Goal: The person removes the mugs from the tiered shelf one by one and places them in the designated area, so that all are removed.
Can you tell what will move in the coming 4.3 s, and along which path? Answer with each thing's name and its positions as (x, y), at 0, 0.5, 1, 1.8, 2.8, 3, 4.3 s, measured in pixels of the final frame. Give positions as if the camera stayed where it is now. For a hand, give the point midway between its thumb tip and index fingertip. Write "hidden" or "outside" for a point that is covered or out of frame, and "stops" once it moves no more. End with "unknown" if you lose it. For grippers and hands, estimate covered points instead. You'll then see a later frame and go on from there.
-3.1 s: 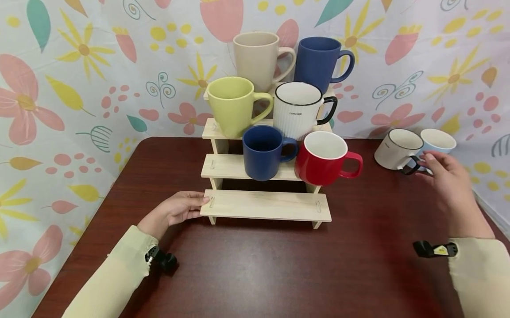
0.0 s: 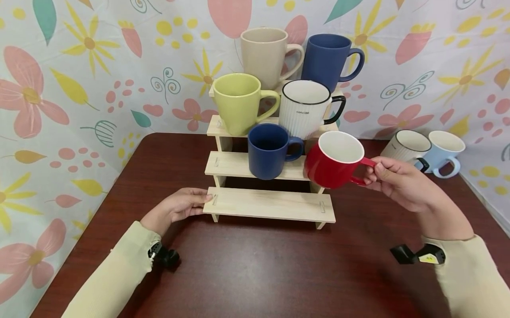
red mug: (334, 161) (347, 161) (363, 164) hidden (373, 160) (375, 158) (373, 154)
right hand: (377, 171) (391, 174) (408, 179) unknown

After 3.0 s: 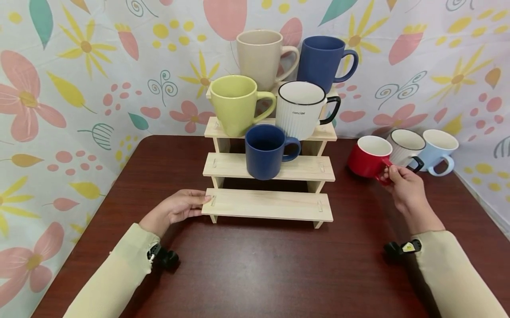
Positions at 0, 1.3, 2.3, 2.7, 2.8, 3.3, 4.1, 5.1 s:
right hand: (394, 166) (390, 163) (389, 162) (403, 157) (406, 152) (363, 152) (316, 149) (300, 144)

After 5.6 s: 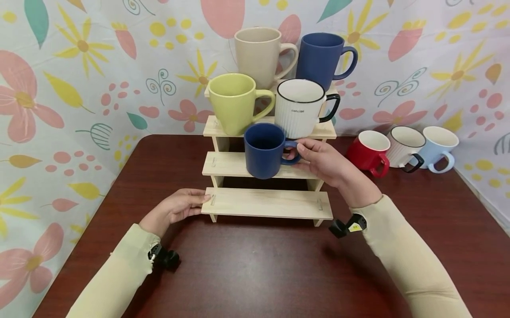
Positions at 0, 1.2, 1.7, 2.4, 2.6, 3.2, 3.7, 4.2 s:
small navy blue mug: (265, 151) (275, 156) (303, 159) (354, 151) (360, 148) (364, 144) (349, 148) (345, 151)
right hand: (299, 149) (310, 169) (338, 174) (392, 171) (398, 168) (395, 158) (373, 160) (365, 161)

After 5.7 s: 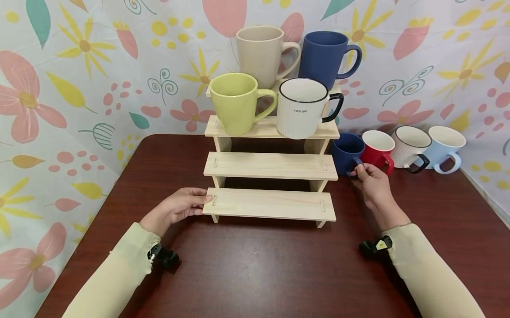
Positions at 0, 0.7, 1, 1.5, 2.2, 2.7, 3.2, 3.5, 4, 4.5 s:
right hand: (364, 166) (361, 164) (360, 164) (369, 156) (365, 121) (348, 107) (342, 99) stops

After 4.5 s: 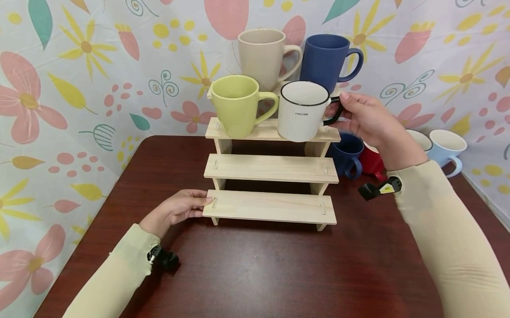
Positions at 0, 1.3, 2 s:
large white ribbed mug with black handle: (303, 111) (327, 115) (368, 129)
right hand: (343, 100) (372, 117) (421, 140)

